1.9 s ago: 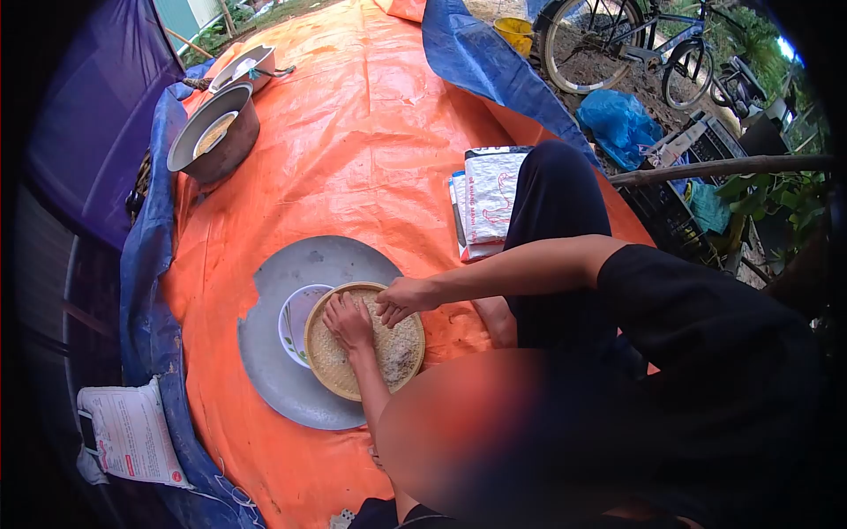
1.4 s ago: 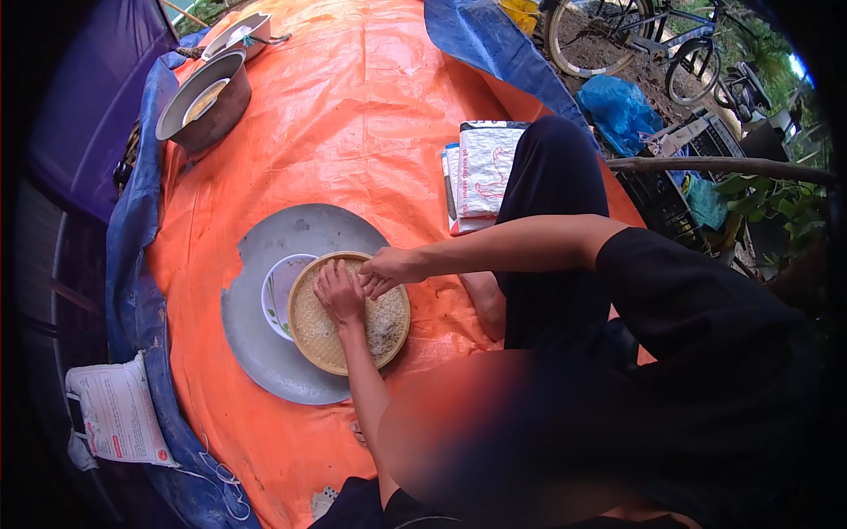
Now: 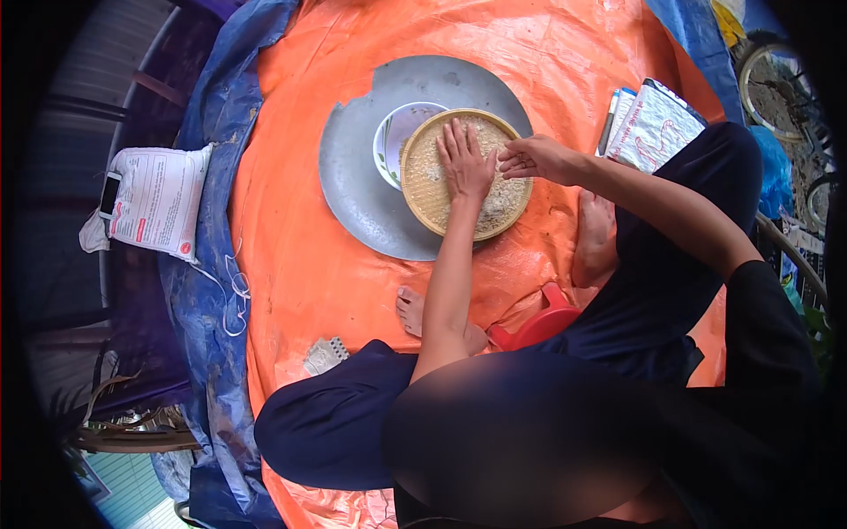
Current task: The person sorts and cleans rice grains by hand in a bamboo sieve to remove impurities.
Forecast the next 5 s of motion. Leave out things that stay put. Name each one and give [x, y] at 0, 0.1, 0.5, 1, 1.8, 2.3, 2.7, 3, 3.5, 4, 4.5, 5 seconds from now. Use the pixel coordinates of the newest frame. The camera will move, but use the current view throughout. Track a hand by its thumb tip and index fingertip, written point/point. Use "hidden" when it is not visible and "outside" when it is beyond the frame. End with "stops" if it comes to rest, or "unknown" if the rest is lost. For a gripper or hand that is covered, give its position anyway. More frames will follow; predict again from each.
round woven bamboo sieve with rice: [466, 173] [466, 173] [466, 173] [466, 173] [466, 173] [468, 178] [466, 178] [471, 174] [471, 179] [483, 182] [489, 188] [478, 184]
left hand: [495, 151]/[467, 124] [494, 151]/[466, 125] [490, 152]/[463, 127] [490, 151]/[459, 126] [504, 168]/[484, 131] [423, 132]/[407, 131] [413, 141]/[409, 140] [409, 139]/[407, 139] [415, 141]/[414, 143] [428, 142]/[426, 147] [438, 146]/[433, 149] [427, 145]/[422, 146]

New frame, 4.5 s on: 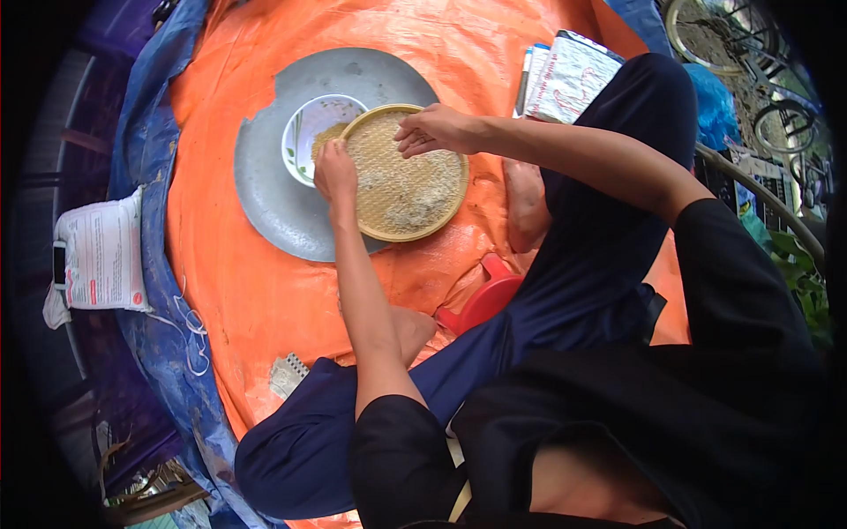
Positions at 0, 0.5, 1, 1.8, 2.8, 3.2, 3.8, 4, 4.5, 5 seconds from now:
round woven bamboo sieve with rice: [404, 172] [393, 171] [391, 171] [391, 171] [388, 170] [385, 166] [385, 163] [383, 163] [377, 157] [380, 170]
left hand: [342, 142]/[339, 145] [331, 142]/[328, 145] [373, 132]/[371, 126] [379, 136]/[378, 135] [328, 143]/[322, 144] [324, 139]/[318, 141] [317, 136]/[315, 136] [316, 136]/[315, 136] [307, 135]/[306, 136] [316, 142]/[314, 143]

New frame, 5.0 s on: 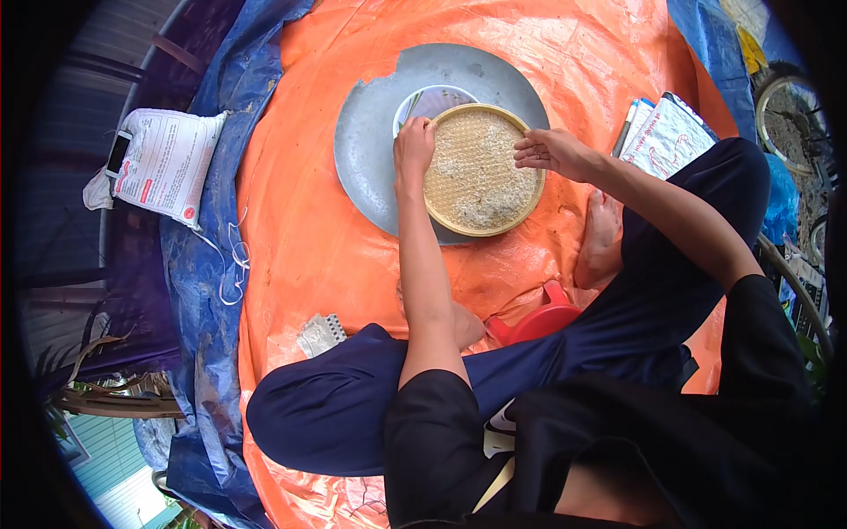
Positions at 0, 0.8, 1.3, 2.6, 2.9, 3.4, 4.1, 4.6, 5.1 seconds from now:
left hand: [432, 124]/[429, 124] [439, 127]/[429, 124] [437, 97]/[432, 89] [297, 129]/[293, 127] [402, 204]/[402, 203] [447, 141]/[443, 140] [436, 151]/[438, 149] [405, 191]/[401, 189] [324, 256]/[324, 255]
right hand: [527, 131]/[518, 148] [526, 132]/[517, 148] [525, 112]/[508, 128] unknown

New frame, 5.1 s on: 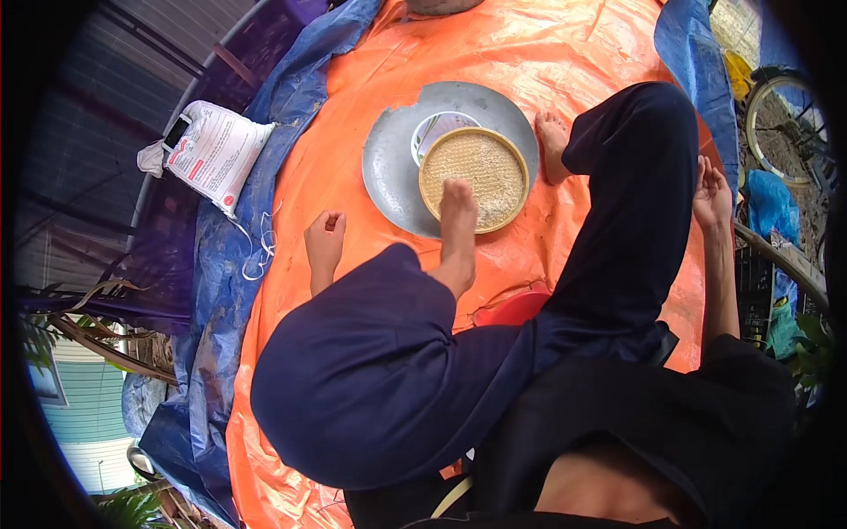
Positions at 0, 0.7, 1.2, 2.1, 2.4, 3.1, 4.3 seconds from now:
left hand: [342, 217]/[341, 218] [262, 368]/[263, 366] [367, 226]/[366, 225] [484, 210]/[484, 205] [475, 212]/[475, 208] [439, 167]/[437, 166] [450, 151]/[448, 152]
right hand: [712, 168]/[702, 157] [710, 150]/[704, 133] [692, 133]/[675, 117] [542, 112]/[518, 126] [512, 137]/[489, 150] [508, 162]/[490, 179] [524, 183]/[514, 192]

